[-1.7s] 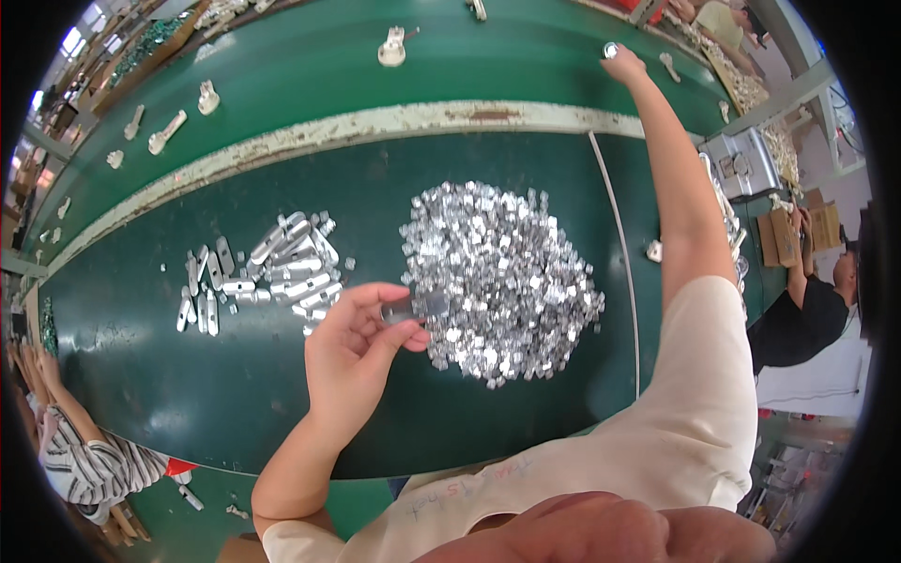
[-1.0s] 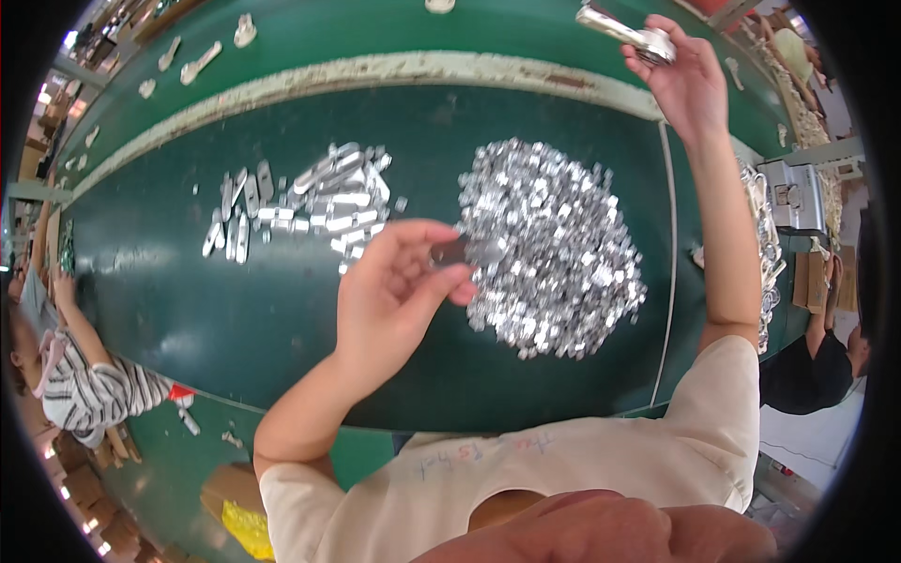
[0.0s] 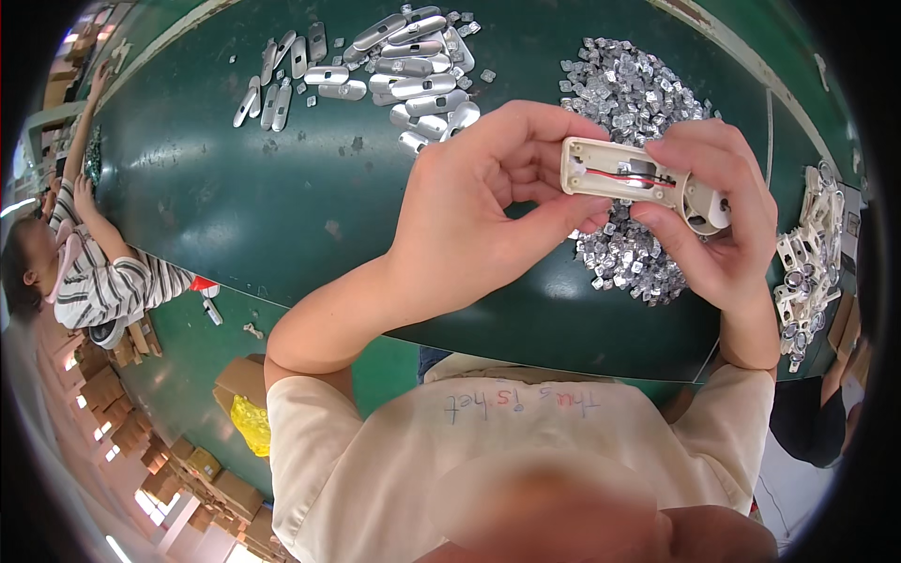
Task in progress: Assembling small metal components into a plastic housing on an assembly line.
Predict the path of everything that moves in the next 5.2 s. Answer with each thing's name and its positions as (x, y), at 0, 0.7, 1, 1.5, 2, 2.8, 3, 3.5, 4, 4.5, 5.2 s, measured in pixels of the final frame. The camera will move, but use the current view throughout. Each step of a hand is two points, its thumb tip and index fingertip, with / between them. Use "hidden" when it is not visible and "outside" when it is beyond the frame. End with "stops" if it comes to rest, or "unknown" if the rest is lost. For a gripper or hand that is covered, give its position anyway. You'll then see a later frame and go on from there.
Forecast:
white plastic housing: (645, 180) (621, 177) (597, 106) hidden hidden hidden hidden hidden hidden hidden hidden
silver oblong plate: (420, 145) (420, 145) (420, 145) (436, 154) (497, 98) (535, 97) (557, 116) (583, 130) (559, 111) (536, 94) (587, 139)
small square silver button: hidden hidden hidden hidden (558, 115) (606, 115) (591, 121) (600, 133) (554, 119) (532, 107) hidden
white plastic housing: hidden hidden hidden hidden hidden hidden hidden hidden hidden outside (663, 146)
left hand: (591, 198)/(593, 134) (561, 167)/(561, 132) (544, 114)/(521, 73) (425, 159)/(429, 126) (496, 113)/(483, 100) (527, 102)/(530, 66) (547, 133)/(548, 82) (566, 157)/(566, 98) (543, 148)/(526, 102) (524, 130)/(510, 91) (582, 173)/(582, 115)
right hand: (643, 210)/(660, 148) (614, 193)/(638, 154) (604, 106)/(618, 81) outside (566, 117)/(570, 105) (621, 136)/(613, 103) (611, 144)/(613, 120) (630, 136)/(614, 112) unknown

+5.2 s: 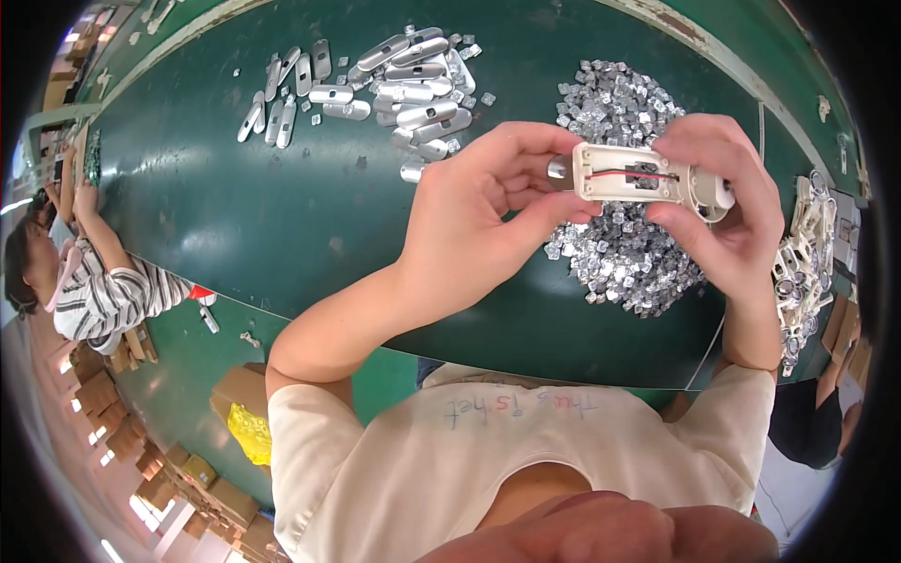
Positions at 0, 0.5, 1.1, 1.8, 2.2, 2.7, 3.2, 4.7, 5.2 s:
silver oblong plate: (580, 172) (603, 192) hidden hidden hidden hidden hidden hidden hidden
white plastic housing: (652, 177) (624, 195) (613, 206) hidden hidden hidden hidden hidden hidden
silver oblong plate: (420, 173) (420, 173) (420, 173) (437, 181) (480, 147) (522, 151) (514, 147) (556, 142) (556, 142)
small square silver button: hidden hidden hidden hidden (543, 168) (591, 162) (594, 154) (552, 145) (559, 148)
white plastic housing: hidden hidden hidden hidden hidden hidden hidden (769, 28) outside
left hand: (575, 201)/(576, 144) (577, 211)/(581, 159) (557, 185)/(553, 159) (426, 180)/(427, 159) (472, 161)/(482, 138) (522, 153)/(525, 121) (531, 146)/(542, 117) (541, 166)/(535, 123) (542, 171)/(541, 125)
right hand: (652, 211)/(669, 143) (632, 222)/(644, 163) (608, 220)/(631, 180) outside (561, 175)/(557, 155) (603, 161)/(592, 147) (613, 160)/(594, 134) (763, 28)/(771, 10) (724, 6)/(727, 0)

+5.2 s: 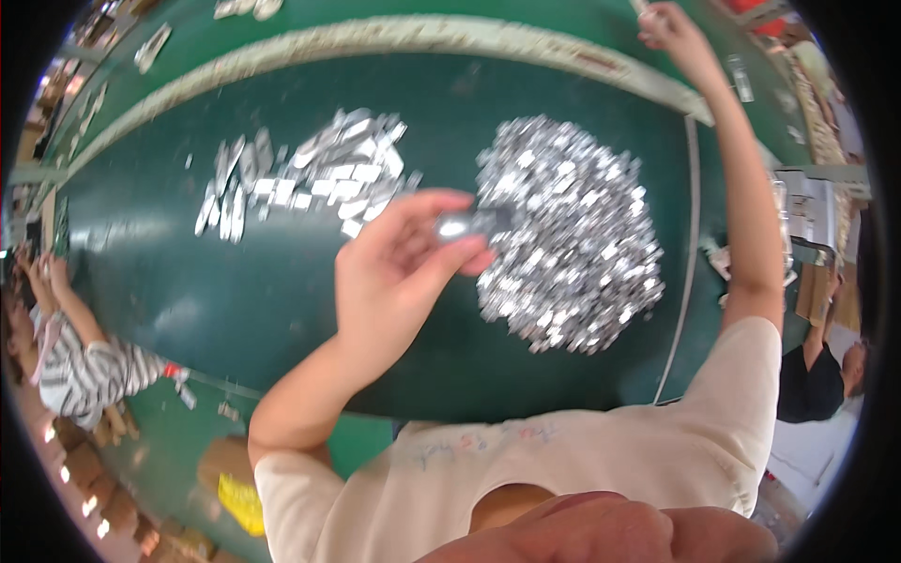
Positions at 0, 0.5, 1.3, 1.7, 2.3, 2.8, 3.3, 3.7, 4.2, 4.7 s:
silver oblong plate: (473, 224) (495, 247) (503, 252) hidden hidden hidden hidden hidden hidden hidden
white plastic housing: (648, 14) (554, 247) (532, 255) (536, 254) hidden hidden hidden hidden hidden hidden
silver oblong plate: hidden (362, 245) (362, 245) (362, 245) (362, 245) (363, 250) (414, 232) (477, 243) (460, 240) (488, 234)
small square silver button: hidden hidden hidden hidden hidden (394, 223) (498, 213) (500, 224) (483, 226) (492, 225)
left hand: (467, 247)/(463, 203) (493, 273)/(489, 217) (490, 257)/(487, 221) (489, 254)/(476, 223) (358, 218)/(363, 200) (358, 238)/(362, 221) (415, 212)/(417, 174) (464, 242)/(472, 199) (483, 255)/(470, 208) (480, 250)/(467, 212)
right hand: (648, 25)/(651, 17) (573, 266)/(574, 214) (551, 269)/(544, 231) (537, 279)/(545, 237) unknown

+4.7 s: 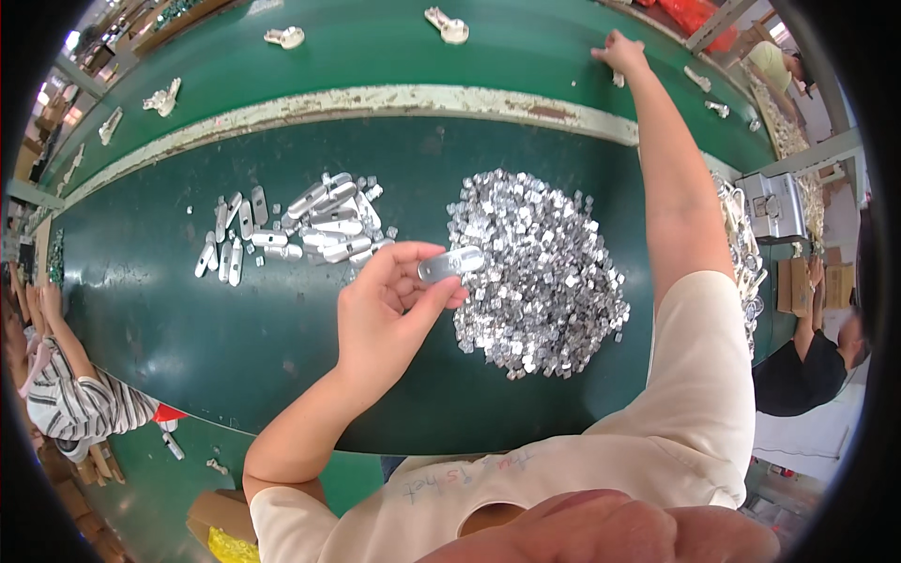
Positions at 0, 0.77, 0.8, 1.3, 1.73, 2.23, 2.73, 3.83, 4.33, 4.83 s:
silver oblong plate: (450, 263) (448, 257) (446, 259) (474, 279) (469, 282) hidden hidden hidden hidden hidden
white plastic housing: (617, 63) (538, 199) (536, 207) (502, 276) (494, 282) (488, 286) hidden hidden hidden hidden
silver oblong plate: hidden hidden hidden (371, 257) (371, 257) (371, 257) (371, 257) (387, 232) (429, 252) (448, 258)
small square silver button: hidden hidden hidden hidden hidden hidden hidden (442, 195) (459, 241) (462, 252)
left hand: (449, 283)/(436, 253) (447, 272)/(437, 237) (448, 274)/(438, 239) (463, 302)/(459, 256) (458, 297)/(455, 259) (442, 280)/(436, 267) (341, 248)/(341, 235) (389, 237)/(388, 214) (431, 258)/(425, 235) (452, 279)/(445, 243)
right hand: (589, 56)/(601, 42) (584, 185)/(535, 168) (569, 227)/(534, 184) (510, 302)/(516, 252) (506, 303)/(512, 264) (498, 296)/(496, 266) (520, 18)/(527, 34) (451, 191)/(436, 193) (478, 245)/(465, 229) (483, 246)/(466, 228)

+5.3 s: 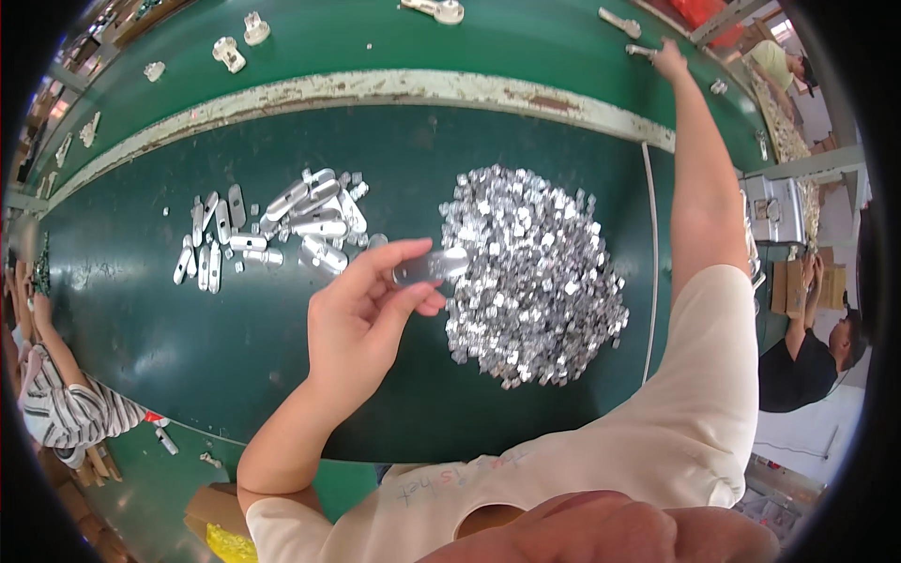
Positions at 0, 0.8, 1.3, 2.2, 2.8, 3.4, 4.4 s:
silver oblong plate: (429, 267) (453, 276) (481, 289) hidden hidden hidden hidden
small square silver button: (438, 266) (464, 269) hidden hidden hidden hidden hidden
white plastic housing: (648, 52) (536, 241) (506, 286) (484, 293) hidden hidden hidden
silver oblong plate: (377, 243) (377, 243) (377, 243) (377, 243) (377, 243) (374, 251) (429, 281)
small square silver button: hidden hidden hidden hidden hidden (445, 232) (477, 263)
left hand: (419, 288)/(422, 247) (446, 298)/(441, 248) (456, 312)/(457, 267) (449, 294)/(445, 267) (389, 220)/(353, 186) (372, 258)/(360, 247) (426, 277)/(426, 265)
right hand: (652, 49)/(659, 34) (540, 270)/(535, 202) (523, 305)/(515, 264) (501, 325)/(489, 264) (438, 136)/(455, 119) (459, 228)/(453, 216) (489, 267)/(477, 249)

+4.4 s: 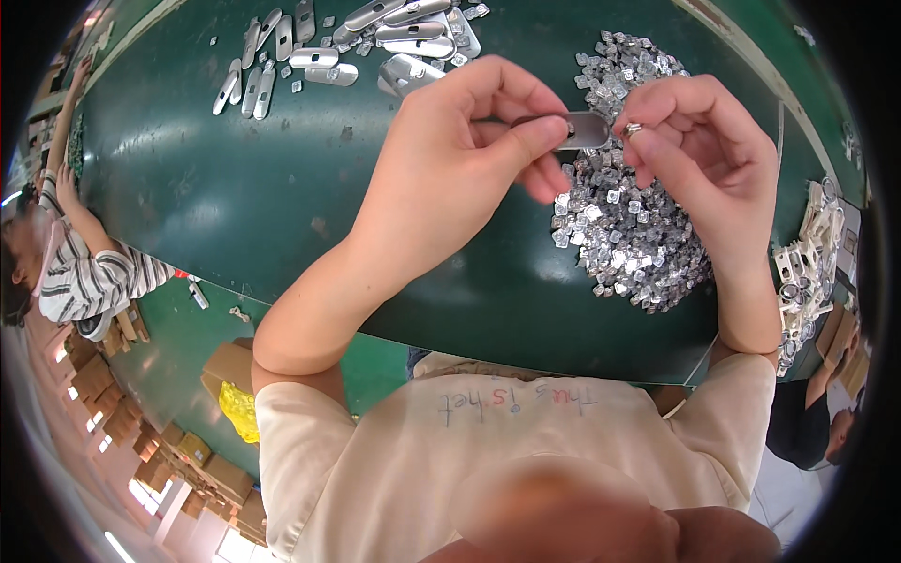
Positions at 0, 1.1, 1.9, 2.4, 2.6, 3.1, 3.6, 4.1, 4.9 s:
silver oblong plate: (566, 131) (580, 128) (594, 141) (601, 132) (605, 137) (607, 135) (612, 144) (567, 106) (562, 92)
small square silver button: (632, 129) (606, 131) (610, 136) (612, 127) (617, 132) (620, 129) (621, 135) (575, 107) (567, 92)
left hand: (558, 127)/(557, 114) (577, 140)/(583, 110) (584, 168)/(583, 126) (570, 170)/(573, 109) (567, 175)/(579, 117) (605, 177)/(584, 123) (598, 176)/(587, 126) (556, 136)/(550, 82) (551, 116)/(550, 70)
right hand: (644, 141)/(639, 112) (631, 153)/(631, 137) (642, 152)/(642, 130) (651, 140)/(659, 122) (649, 149)/(655, 124) (653, 149)/(653, 127) (637, 146)/(618, 96) unknown

